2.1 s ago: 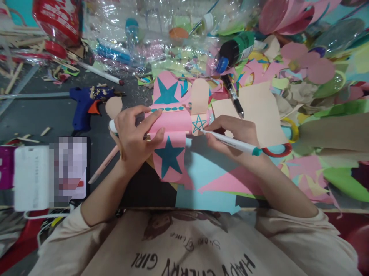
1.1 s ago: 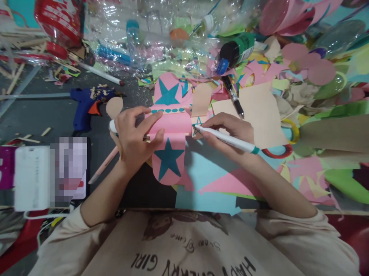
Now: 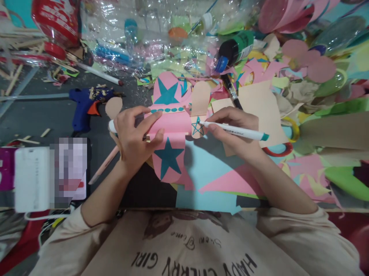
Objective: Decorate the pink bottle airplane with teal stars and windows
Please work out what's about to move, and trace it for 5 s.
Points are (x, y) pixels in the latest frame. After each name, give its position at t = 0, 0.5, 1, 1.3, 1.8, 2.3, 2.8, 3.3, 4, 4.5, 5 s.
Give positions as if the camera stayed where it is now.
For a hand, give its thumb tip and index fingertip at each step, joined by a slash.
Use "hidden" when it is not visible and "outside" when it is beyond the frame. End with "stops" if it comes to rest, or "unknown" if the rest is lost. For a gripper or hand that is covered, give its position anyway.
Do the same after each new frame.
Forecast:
white marker with teal end: (235, 130) (236, 131) (239, 130) (228, 136) (227, 136) (227, 136) (228, 135) (230, 135) (246, 132) (242, 133) (242, 132)
right hand: (206, 126)/(207, 127) (206, 126)/(208, 128) (208, 125)/(211, 127) (200, 132)/(200, 132) (201, 132)/(200, 133) (201, 131)/(200, 131) (201, 130)/(201, 132) (203, 129)/(202, 132) (211, 124)/(216, 130) stops

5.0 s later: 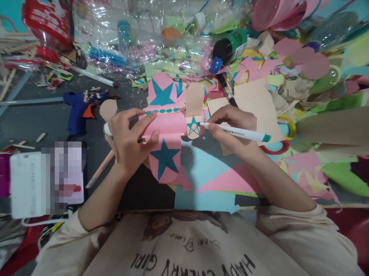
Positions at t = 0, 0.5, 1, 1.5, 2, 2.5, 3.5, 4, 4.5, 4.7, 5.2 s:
white marker with teal end: (236, 132) (238, 131) (239, 131) (229, 135) (229, 136) (228, 138) (229, 138) (230, 137) (232, 136) stops
right hand: (204, 125)/(210, 132) (205, 124)/(212, 131) (205, 123)/(211, 130) (200, 130)/(202, 134) (201, 129)/(203, 136) (200, 131)/(202, 137) (200, 131)/(203, 139) (201, 129)/(204, 137) (202, 129)/(206, 137) stops

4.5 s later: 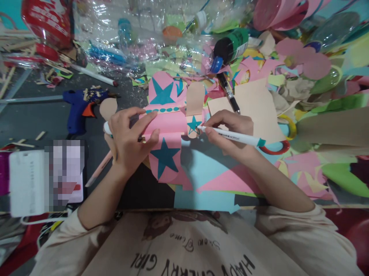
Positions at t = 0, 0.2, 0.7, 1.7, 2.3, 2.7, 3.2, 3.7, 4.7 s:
white marker with teal end: (232, 136) (233, 135) (234, 136) (225, 138) (225, 138) (224, 141) (228, 140) (231, 136) (232, 136)
right hand: (202, 128)/(206, 136) (203, 127)/(207, 135) (203, 128)/(208, 135) (200, 131)/(199, 132) (201, 131)/(199, 135) (201, 132)/(199, 137) (204, 130)/(203, 136) stops

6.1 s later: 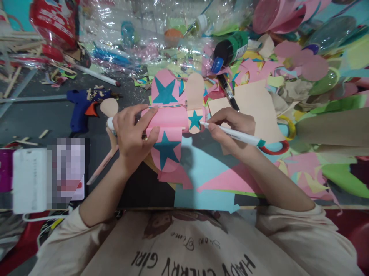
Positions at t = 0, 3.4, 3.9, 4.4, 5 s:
pink bottle airplane with teal stars: (167, 118) (187, 107) stops
white marker with teal end: (234, 133) (251, 109) (300, 131) (210, 139) (212, 142)
small marker cap: hidden hidden (112, 128) (135, 124) (178, 143)
right hand: (207, 126)/(209, 133) (240, 101)/(248, 86) (300, 127)/(285, 104) (218, 136)/(204, 136) (215, 140)/(202, 138)

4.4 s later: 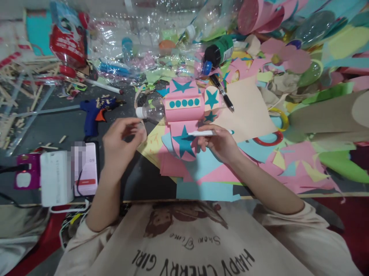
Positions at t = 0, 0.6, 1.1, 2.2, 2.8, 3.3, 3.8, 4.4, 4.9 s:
pink bottle airplane with teal stars: (182, 107) (182, 107) (182, 107) (182, 107) (183, 106) (188, 110) (181, 112) (303, 32) hidden
white marker with teal end: (203, 133) (204, 136) (197, 142) (115, 139) (111, 143) stops
small marker cap: (137, 126) (175, 140) (180, 142) (89, 139) hidden hidden hidden hidden hidden
left hand: (145, 131)/(143, 123) (180, 143)/(177, 136) (178, 146)/(175, 143) (102, 135)/(98, 128) (142, 117)/(138, 105) (142, 122)/(139, 106) (139, 122)/(134, 104) (139, 122)/(134, 105) (145, 123)/(145, 109)
right hand: (210, 130)/(199, 132) (206, 134)/(197, 134) (199, 144)/(191, 141) (228, 126)/(230, 116) (221, 121)/(223, 107) (224, 118)/(227, 113) (217, 119)/(217, 104) (302, 87)/(295, 83) (261, 97)/(261, 89)

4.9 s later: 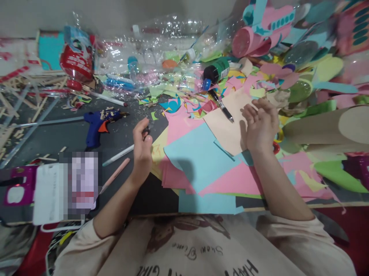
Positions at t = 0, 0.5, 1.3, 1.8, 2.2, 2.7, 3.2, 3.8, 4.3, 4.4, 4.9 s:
clear plastic bottle with white cap: (209, 41) (209, 41) (212, 32) (190, 121) (180, 113) (178, 93) stops
light blue paper piece: (201, 156) (201, 156) (201, 156) (201, 156) (197, 153) (203, 151) (208, 148) (210, 147) (219, 146) (218, 140) hidden
large pink paper sheet: (226, 182) (226, 182) (226, 182) (226, 182) (226, 182) (226, 182) (192, 165) (183, 154) (117, 153) (142, 156) (188, 160)
left hand: (149, 135)/(149, 121) (156, 138)/(159, 127) (156, 138)/(155, 124) (173, 165)/(176, 137) (153, 136)/(146, 119) (164, 138)/(166, 125) (165, 139)/(170, 132) (154, 146)/(155, 138) (62, 179)/(51, 159) (82, 171)/(74, 157) (148, 161)/(149, 151)
right hand: (257, 110)/(256, 104) (206, 75)/(202, 73) (198, 58)/(209, 20) (185, 151)/(174, 137) (179, 168)/(175, 146) (194, 164)/(191, 139) (194, 158)/(196, 133) (197, 147)/(195, 129) (197, 151)/(186, 145) (210, 139)/(193, 135) (214, 144)/(205, 140)

